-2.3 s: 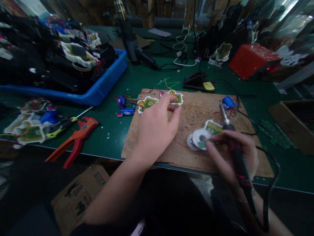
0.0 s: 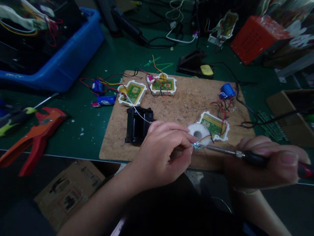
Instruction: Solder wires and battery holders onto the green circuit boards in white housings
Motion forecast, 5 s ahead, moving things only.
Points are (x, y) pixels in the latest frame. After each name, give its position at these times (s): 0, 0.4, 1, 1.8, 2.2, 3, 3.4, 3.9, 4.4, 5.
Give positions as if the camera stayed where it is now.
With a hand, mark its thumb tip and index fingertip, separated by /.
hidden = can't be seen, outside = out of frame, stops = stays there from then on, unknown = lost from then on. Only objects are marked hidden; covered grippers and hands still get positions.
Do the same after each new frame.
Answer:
black and red soldering iron: (262, 160) (257, 160) (256, 161) (258, 160) (255, 161) (241, 149) (235, 143) stops
left hand: (188, 149)/(190, 152) (187, 149)/(190, 152) (187, 149)/(190, 152) (187, 150)/(189, 153) (187, 149)/(190, 152) (187, 150)/(190, 152) (188, 150)/(191, 152) (166, 144)/(159, 119) (181, 146)/(184, 144) (170, 145)/(174, 135)
right hand: (282, 155)/(256, 157) (266, 152)/(250, 157) (267, 153)/(250, 158) (269, 153)/(255, 157) (266, 156)/(249, 158) unknown

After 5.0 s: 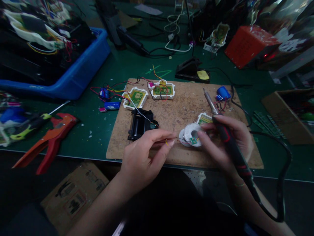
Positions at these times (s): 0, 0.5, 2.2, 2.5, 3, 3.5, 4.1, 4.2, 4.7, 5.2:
black and red soldering iron: (227, 138) (228, 138) (267, 145) (263, 153) (251, 152) (248, 151) (247, 150) (246, 150) (260, 151) (243, 145)
left hand: (169, 143)/(172, 133) (180, 145)/(184, 143) (188, 148)/(189, 150) stops
right hand: (198, 136)/(215, 116) (197, 136)/(215, 117) (303, 145)/(261, 142) (288, 149)/(261, 149) (259, 143)/(251, 148) (255, 144)/(248, 149) (252, 143)/(248, 149) (252, 143)/(247, 148) (278, 144)/(256, 147) (219, 133)/(227, 125)

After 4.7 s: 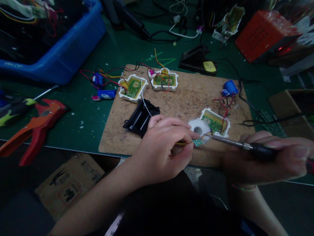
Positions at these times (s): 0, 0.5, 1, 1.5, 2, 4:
black and red soldering iron: (272, 155) (254, 147) (240, 139) (239, 138) (240, 141) hidden
left hand: (189, 146)/(191, 149) (188, 145)/(191, 148) (172, 126)/(175, 120) (161, 106)/(162, 107) (186, 140)/(188, 141) (187, 145)/(189, 149)
right hand: (298, 149)/(268, 150) (226, 132)/(237, 123) (201, 133)/(226, 115) stops

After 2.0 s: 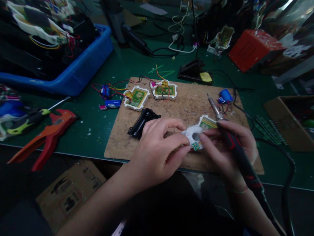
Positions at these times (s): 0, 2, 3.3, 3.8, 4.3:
black and red soldering iron: (233, 146) hidden (265, 163) (282, 125) (256, 24)
left hand: (185, 145)/(187, 146) (186, 150)/(188, 153) (186, 149)/(187, 154) (186, 150)/(189, 153) (186, 149)/(191, 150)

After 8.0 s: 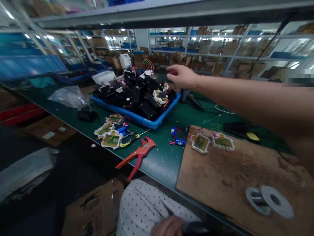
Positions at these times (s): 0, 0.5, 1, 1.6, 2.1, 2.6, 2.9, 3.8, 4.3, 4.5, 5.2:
green circuit board in white housing: (201, 143) (201, 143) (204, 163) (216, 192) (215, 186) (214, 185) (218, 187) (220, 188) (221, 188) (222, 189) (235, 205)
tiny green circuit board: hidden hidden hidden hidden hidden outside outside (276, 206) (271, 205) stops

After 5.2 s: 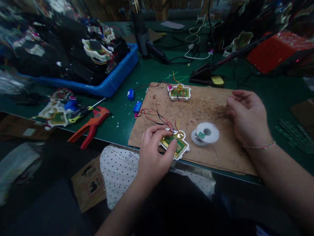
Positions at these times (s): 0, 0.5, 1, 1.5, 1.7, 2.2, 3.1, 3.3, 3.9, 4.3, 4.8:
green circuit board in white housing: (176, 144) (174, 144) (174, 144) (174, 144) (174, 144) (174, 140) (183, 147) stops
blue battery pack: (138, 107) (138, 107) (137, 109) (133, 112) (148, 112) (155, 110) stops
left hand: (173, 140)/(172, 135) (149, 123)/(144, 111) (137, 120)/(144, 104) (136, 121)/(138, 111) (145, 123)/(151, 112) (187, 157)/(185, 152) (189, 154)/(190, 148) (190, 151)/(191, 147) (190, 148)/(191, 146) (189, 147)/(191, 145) (185, 146)/(187, 147)
right hand: (226, 100)/(233, 94) (226, 101)/(234, 94) (225, 101)/(231, 94) (222, 102)/(227, 96) (223, 102)/(228, 96) (224, 103)/(230, 96) stops

